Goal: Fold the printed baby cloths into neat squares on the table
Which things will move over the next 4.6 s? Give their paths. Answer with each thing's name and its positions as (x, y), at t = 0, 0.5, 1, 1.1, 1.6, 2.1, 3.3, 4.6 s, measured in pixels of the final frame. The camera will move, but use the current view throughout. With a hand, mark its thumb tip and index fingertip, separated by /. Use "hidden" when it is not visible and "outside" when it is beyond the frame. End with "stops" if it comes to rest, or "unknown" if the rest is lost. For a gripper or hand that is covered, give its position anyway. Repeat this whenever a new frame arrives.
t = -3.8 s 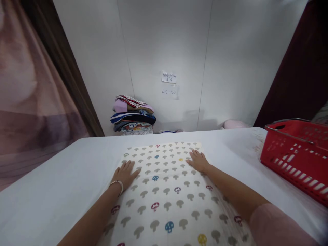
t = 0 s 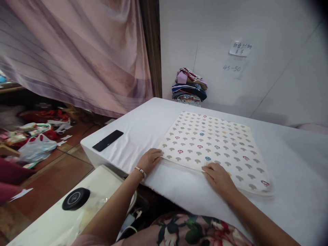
left hand: (161, 157)/(164, 155) (174, 159)/(177, 159) (182, 165)/(186, 164) (185, 166)/(187, 165) (190, 164)/(190, 166) (190, 166)/(191, 166) (190, 167)/(190, 169) (188, 168)/(189, 169)

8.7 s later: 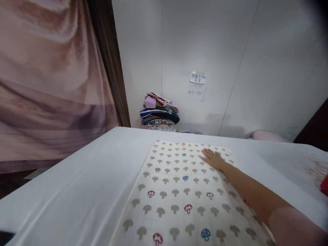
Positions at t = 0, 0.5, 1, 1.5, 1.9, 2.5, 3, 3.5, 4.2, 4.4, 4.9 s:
cream mushroom-print baby cloth: (195, 188) (194, 188) (198, 190) (206, 205) (211, 213) (211, 212) (214, 218) (212, 213) (212, 216) (212, 216) (212, 218)
right hand: (202, 157)/(201, 151) (212, 153)/(212, 148) (230, 177)/(228, 168) outside outside outside outside outside outside outside outside

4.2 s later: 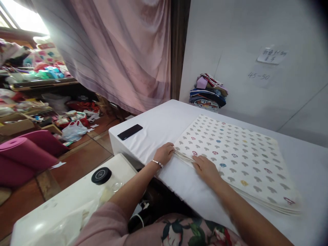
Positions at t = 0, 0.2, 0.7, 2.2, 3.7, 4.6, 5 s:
left hand: (171, 151)/(175, 152) (172, 153)/(176, 152) (171, 153)/(171, 155) (172, 155)/(175, 155) (188, 163)/(187, 165) (185, 164)/(186, 166) (186, 164)/(189, 166)
right hand: (195, 163)/(192, 158) (195, 163)/(192, 158) (195, 164)/(191, 158) (183, 162)/(182, 157) (198, 164)/(197, 165) (198, 166)/(195, 165) (196, 166)/(196, 166)

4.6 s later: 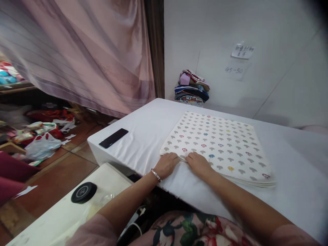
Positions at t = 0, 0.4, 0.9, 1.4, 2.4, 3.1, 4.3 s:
cream mushroom-print baby cloth: (215, 142) (214, 138) stops
left hand: (177, 162)/(178, 164) (178, 162)/(181, 163) (180, 161)/(184, 159) (206, 164)/(206, 162) (267, 172)/(263, 178) (268, 177)/(266, 178) (268, 175)/(264, 181)
right hand: (189, 162)/(187, 161) (187, 162)/(187, 162) (212, 170)/(207, 166) (280, 183)/(277, 179) (276, 174)/(277, 182) (272, 175)/(274, 180) (279, 177)/(279, 184)

